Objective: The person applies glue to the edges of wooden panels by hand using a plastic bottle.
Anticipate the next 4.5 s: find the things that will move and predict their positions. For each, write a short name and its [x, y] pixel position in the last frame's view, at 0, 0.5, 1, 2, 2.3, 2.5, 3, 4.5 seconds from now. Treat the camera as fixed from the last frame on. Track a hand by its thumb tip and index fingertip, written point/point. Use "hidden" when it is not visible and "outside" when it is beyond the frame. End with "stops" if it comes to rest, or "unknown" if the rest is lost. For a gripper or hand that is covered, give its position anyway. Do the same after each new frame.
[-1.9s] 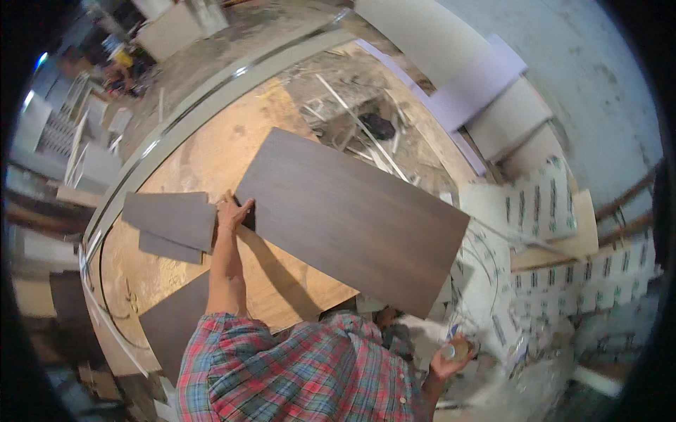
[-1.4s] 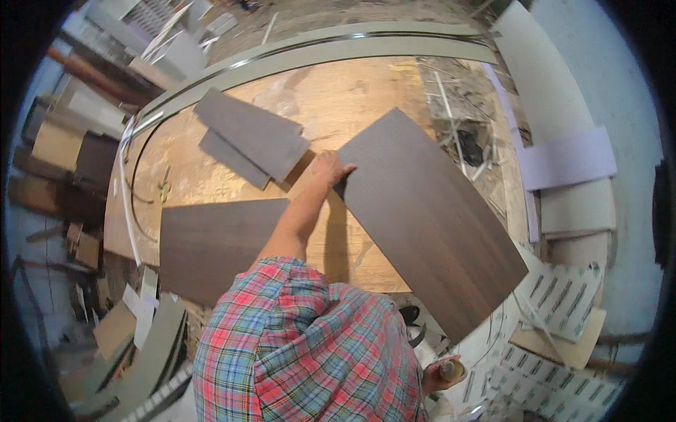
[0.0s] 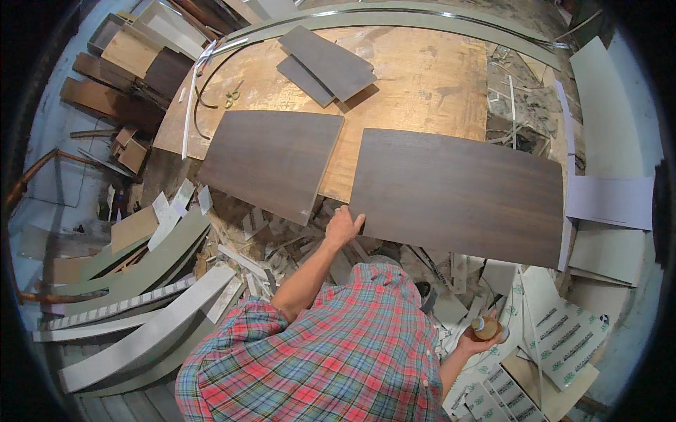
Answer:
plastic bottle of amber glue: [485, 328] [483, 332] [480, 360] [514, 324] [535, 304] [537, 302] [527, 300] [542, 303]
large dark wood panel: [459, 195] [459, 196] [484, 182] stops
left hand: [364, 217]/[346, 212] [392, 210]/[390, 187] [449, 212]/[460, 193] [474, 191]/[485, 174] [477, 185]/[487, 167] [479, 187]/[486, 166] [480, 186]/[486, 166] [483, 184]/[492, 167]
right hand: [502, 332]/[500, 318] [498, 341]/[496, 325] [492, 370]/[495, 356] [520, 330]/[520, 320] [539, 311]/[538, 306] [540, 309]/[540, 303] [530, 305]/[529, 299] [545, 303]/[544, 304]

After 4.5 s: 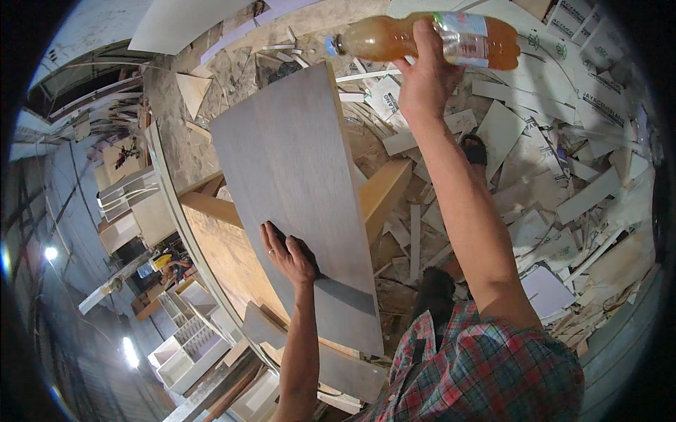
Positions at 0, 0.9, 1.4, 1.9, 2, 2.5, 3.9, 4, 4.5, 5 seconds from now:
plastic bottle of amber glue: [425, 40] [434, 132] [440, 179] [436, 146] [433, 183] [437, 206] [431, 289] [438, 258] [431, 320] [428, 324]
left hand: [289, 239]/[268, 225] [288, 235]/[268, 220] [287, 229]/[267, 215] [286, 231]/[267, 217] [284, 231]/[265, 218] [284, 230]/[269, 217] [313, 287]/[292, 270] [314, 285]/[293, 268] stops
right hand: [420, 38]/[426, 29] [411, 144]/[437, 116] [436, 182]/[440, 166] [435, 150]/[437, 135] [417, 193]/[431, 170] [419, 224]/[435, 205] [420, 288]/[427, 275] [423, 262]/[436, 247] [421, 314]/[430, 302] [422, 322]/[429, 313]

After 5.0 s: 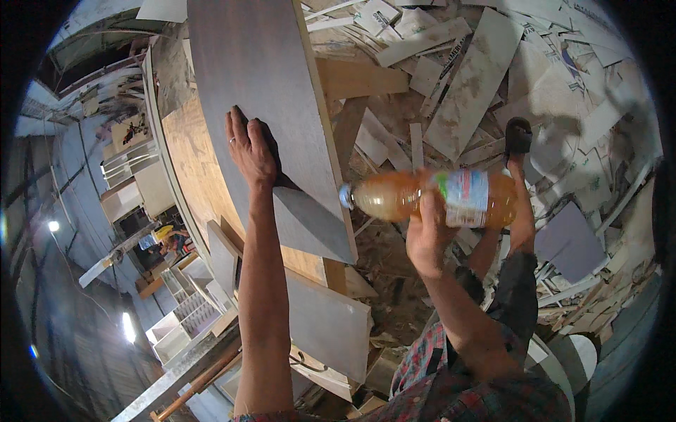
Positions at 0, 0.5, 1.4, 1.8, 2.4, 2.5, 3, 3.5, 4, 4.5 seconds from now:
plastic bottle of amber glue: [431, 197] [397, 0] [443, 194] [435, 265] [443, 242] [438, 236] [435, 222] [443, 257] [434, 134] [430, 259]
left hand: [253, 121]/[237, 107] [254, 120]/[248, 111] [255, 120]/[248, 108] [254, 117]/[237, 103] [255, 119]/[250, 106] [256, 117]/[252, 104] [255, 116]/[243, 101] [254, 118]/[236, 104] [257, 115]/[258, 103] [254, 120]/[241, 104]
right hand: [419, 194]/[430, 173] outside [428, 200]/[434, 172] [422, 261]/[421, 243] [423, 248]/[427, 235] [419, 243]/[423, 232] [417, 227]/[433, 207] [423, 259]/[432, 235] [421, 133]/[427, 116] [414, 266]/[420, 235]

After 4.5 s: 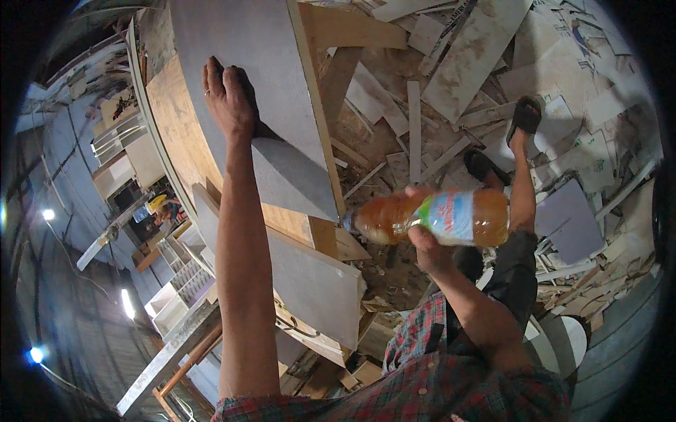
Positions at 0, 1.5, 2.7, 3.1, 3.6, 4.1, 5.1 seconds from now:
plastic bottle of amber glue: [429, 218] [438, 116] [576, 243] hidden hidden hidden hidden
large dark wood panel: [251, 65] [251, 65] [251, 65] [224, 54] [218, 59] [220, 53] [242, 43]
left hand: [239, 67]/[227, 53] [236, 65]/[221, 57] [251, 66]/[231, 58] [291, 134]/[267, 124] [319, 162]/[298, 159] [307, 158]/[294, 166] [341, 192]/[364, 200]
right hand: [411, 224]/[418, 191] [423, 111]/[430, 86] [591, 242]/[584, 218] unknown

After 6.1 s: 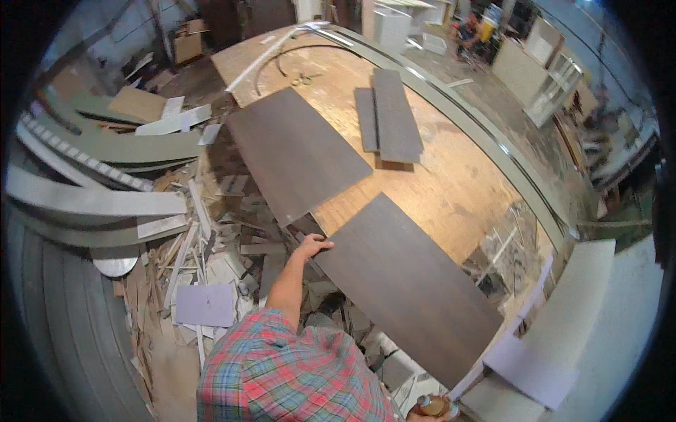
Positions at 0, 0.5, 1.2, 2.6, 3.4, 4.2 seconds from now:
plastic bottle of amber glue: [433, 406] [444, 403] [454, 366] [338, 220] [277, 325] [197, 296]
large dark wood panel: [410, 283] [405, 284] [396, 276] stops
narrow dark wood panel: [396, 115] [396, 115] [396, 115] [396, 115] [389, 114] [357, 100]
left hand: [333, 244]/[323, 239] [323, 239]/[311, 232] [277, 289]/[266, 281] [218, 217]/[219, 215] [392, 146]/[386, 151] [347, 107]/[353, 113]
right hand: [453, 407]/[449, 396] [463, 406]/[459, 394] [472, 359]/[463, 350] [355, 218]/[347, 212] [281, 317]/[294, 329] [193, 300]/[205, 305]

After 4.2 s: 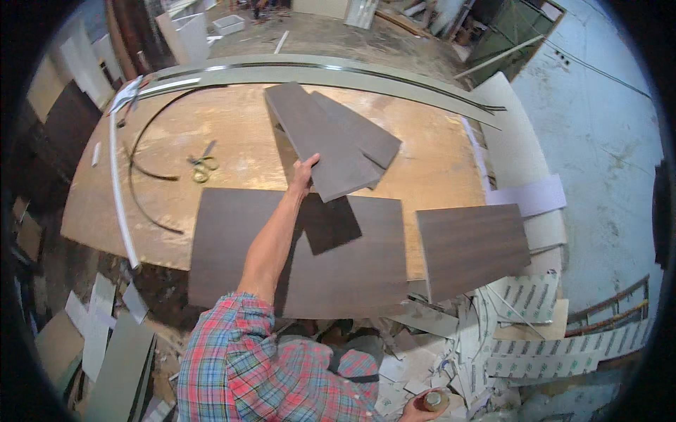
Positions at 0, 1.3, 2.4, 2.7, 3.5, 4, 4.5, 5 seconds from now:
plastic bottle of amber glue: [433, 402] [362, 392] [231, 385] [232, 385] [185, 407] [174, 378] [177, 334] [177, 305]
narrow dark wood panel: [319, 139] [127, 280] [114, 248] [112, 247] [110, 250] [114, 250] [117, 251] [117, 255]
long white strip: [116, 190] [116, 190] [116, 190] [116, 190] [132, 175] [143, 173] stops
left hand: [318, 156]/[319, 156] [133, 313]/[134, 301] [127, 277]/[135, 282] [121, 270]/[121, 281] [149, 207]/[152, 190] [113, 285]/[129, 267] [132, 276]/[137, 256] [131, 278]/[135, 259]
right hand: [442, 405]/[441, 396] [375, 394]/[368, 380] [242, 389]/[240, 377] [244, 391]/[240, 377] [191, 418]/[199, 407] [180, 390]/[182, 381] [183, 338]/[187, 332] [176, 302]/[185, 304]

